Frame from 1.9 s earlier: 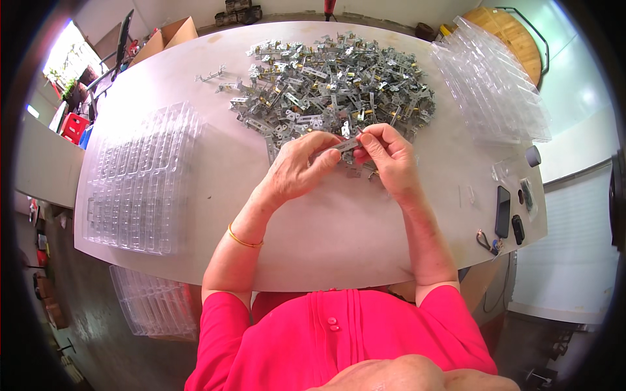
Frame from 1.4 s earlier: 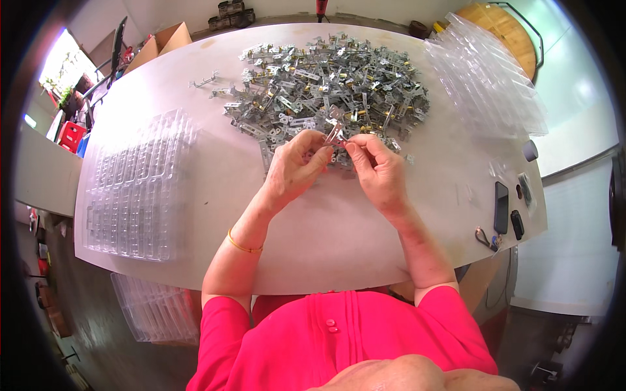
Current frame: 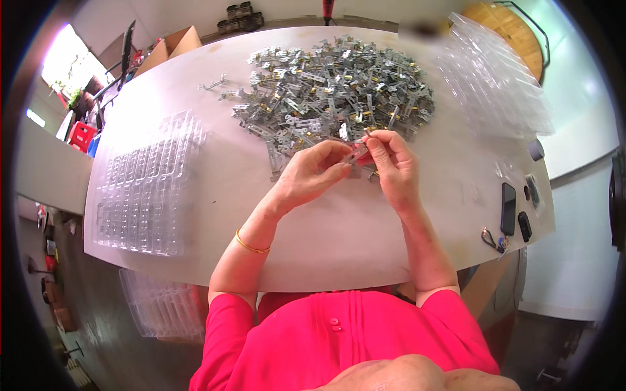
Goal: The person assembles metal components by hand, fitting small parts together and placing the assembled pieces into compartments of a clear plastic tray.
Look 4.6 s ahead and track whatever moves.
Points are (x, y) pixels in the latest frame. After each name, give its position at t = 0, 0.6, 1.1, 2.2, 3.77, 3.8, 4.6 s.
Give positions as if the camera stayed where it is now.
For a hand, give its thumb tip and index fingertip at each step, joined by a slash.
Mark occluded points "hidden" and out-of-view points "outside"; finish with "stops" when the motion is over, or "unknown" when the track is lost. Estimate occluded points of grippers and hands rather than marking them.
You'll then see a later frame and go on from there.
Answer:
gray metal bracket: (356, 152) (285, 177) (95, 160) (117, 164) hidden hidden hidden
gray metal bracket: hidden hidden hidden hidden (276, 165) (275, 165) (303, 128)
thin metal pin: (368, 134) (316, 203) (281, 249) (261, 271) (251, 291) (251, 290) hidden
left hand: (349, 166)/(347, 156) (279, 194)/(270, 185) (96, 169)/(96, 172) (113, 164)/(110, 167) (273, 155)/(261, 161) (271, 155)/(259, 161) (284, 124)/(294, 136)
right hand: (371, 140)/(365, 137) (334, 187)/(329, 186) (292, 249)/(285, 245) (273, 272)/(265, 268) (259, 292)/(265, 285) (259, 292)/(265, 285) (311, 139)/(313, 136)

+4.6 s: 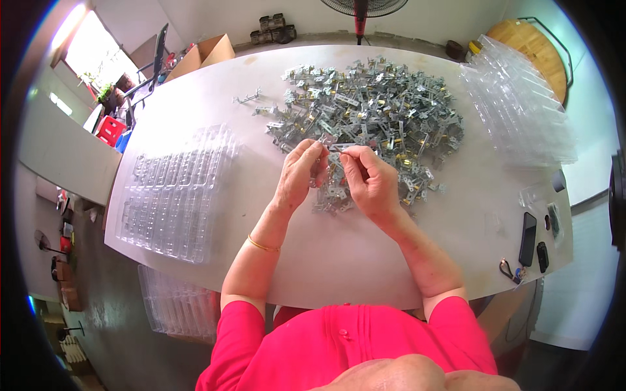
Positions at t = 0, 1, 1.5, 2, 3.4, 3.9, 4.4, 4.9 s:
gray metal bracket: (335, 149) (339, 149) (345, 148) (340, 149) (348, 165) (345, 154) (345, 149) (324, 140)
thin metal pin: hidden hidden (374, 132) (354, 149) (356, 162) (358, 156) (383, 131) (369, 138)
left hand: (317, 143)/(325, 155) (336, 155)/(333, 159) (347, 155)/(343, 159) (323, 138)/(332, 153) (344, 164)/(338, 171) (339, 152)/(339, 169) (316, 138)/(342, 137) (310, 132)/(330, 137)
right hand: (343, 161)/(345, 157) (348, 158)/(352, 149) (370, 142)/(372, 139) (357, 153)/(357, 153) (363, 159)/(354, 161) (363, 158)/(361, 158) (387, 134)/(380, 134) (367, 140)/(363, 143)

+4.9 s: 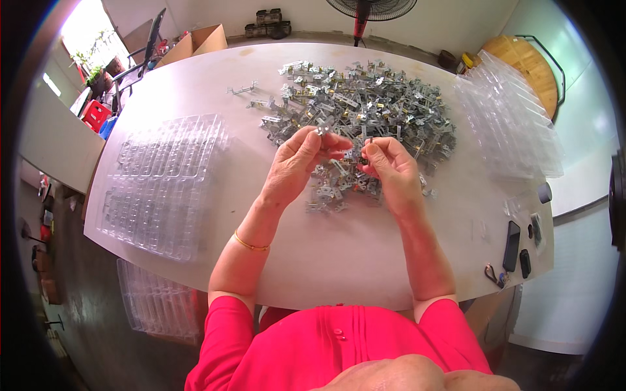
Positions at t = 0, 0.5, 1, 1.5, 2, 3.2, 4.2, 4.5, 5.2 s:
gray metal bracket: (327, 140) (341, 152) (343, 151) (356, 171) (340, 152) (352, 164) (359, 157) (351, 144) (353, 146)
thin metal pin: (371, 141) (350, 152) (358, 147) (366, 141) (352, 150) (354, 159) (370, 143) (361, 144) (367, 147)
left hand: (313, 130)/(333, 136) (330, 142)/(336, 163) (339, 151)/(333, 166) (353, 168)/(343, 172) (320, 136)/(326, 159) (352, 171)/(342, 172) (349, 170)/(348, 172) (345, 158)/(340, 154) (344, 160)/(339, 153)
right hand: (369, 143)/(363, 145) (354, 158)/(354, 160) (354, 157)/(359, 150) (364, 151)/(366, 149) (354, 157)/(355, 159) (360, 159)/(352, 158) (377, 145)/(371, 143) (369, 151)/(369, 148) (373, 152)/(374, 154)

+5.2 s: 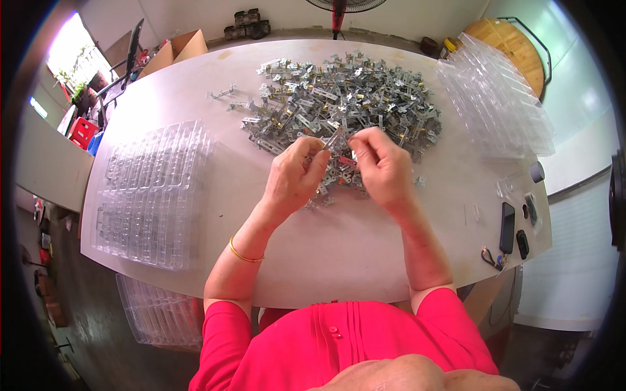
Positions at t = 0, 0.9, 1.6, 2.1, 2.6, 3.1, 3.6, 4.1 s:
gray metal bracket: (334, 139) (316, 157) (97, 210) (107, 209) (110, 209) hidden hidden hidden
thin metal pin: (348, 139) hidden (267, 257) (267, 257) (268, 260) (258, 264) (261, 279) (260, 279)
left hand: (326, 154)/(321, 146) (304, 176)/(294, 169) (100, 218)/(100, 224) (109, 215)/(107, 221) (110, 216)/(107, 220) (125, 199)/(121, 197) (256, 156)/(258, 148) (269, 158)/(272, 154)
right hand: (354, 143)/(356, 145) (370, 136)/(364, 128) (276, 255)/(274, 253) (276, 255)/(273, 252) (277, 258)/(275, 256) (275, 260)/(269, 257) (275, 276)/(272, 274) (275, 275)/(275, 272)

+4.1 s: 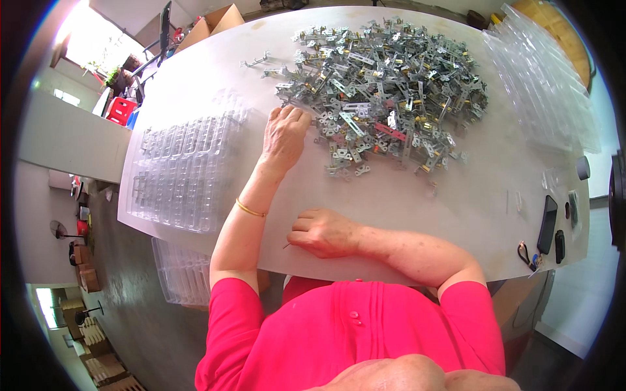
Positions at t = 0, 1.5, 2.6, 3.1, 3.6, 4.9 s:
gray metal bracket: (307, 110) (358, 109) (358, 109) (357, 108) (365, 123) (358, 105)
thin metal pin: (287, 245) (369, 111) (371, 107) (368, 109) (370, 112) (391, 93)
left hand: (303, 124)/(307, 120) (349, 102)/(350, 110) (340, 100)/(347, 113) (346, 105)/(346, 113) (355, 117)/(353, 122) (344, 109)/(353, 84)
right hand: (302, 243)/(303, 240) (373, 115)/(376, 109) (375, 111)/(376, 111) (373, 114)/(373, 114) (383, 114)/(370, 116) (403, 91)/(394, 94)

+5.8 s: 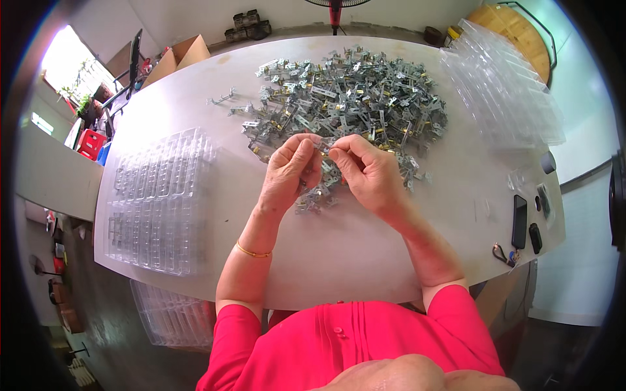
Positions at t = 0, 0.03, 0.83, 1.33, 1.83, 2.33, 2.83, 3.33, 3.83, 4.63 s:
gray metal bracket: (323, 146) (323, 146) (326, 153) (323, 144) (323, 145) (333, 159) (328, 149) (338, 155) (330, 136) (335, 136)
thin metal pin: (328, 149) (328, 149) (331, 152) (334, 141) (332, 146) (330, 145) (336, 145) (344, 131) (338, 143) (349, 133)
left hand: (304, 139)/(320, 140) (305, 140)/(320, 141) (325, 155)/(323, 145) (303, 139)/(310, 139) (304, 142)/(309, 140) (329, 163)/(322, 147) (332, 163)/(318, 143) (333, 168)/(341, 142) (329, 158)/(321, 120) (327, 157)/(322, 126)
right hand: (334, 153)/(337, 150) (334, 154)/(337, 151) (338, 155)/(337, 150) (341, 145)/(343, 143) (338, 150)/(339, 148) (345, 148)/(336, 149) (341, 145)/(338, 149) (354, 134)/(349, 138) (347, 149)/(349, 149) (360, 138)/(362, 138)

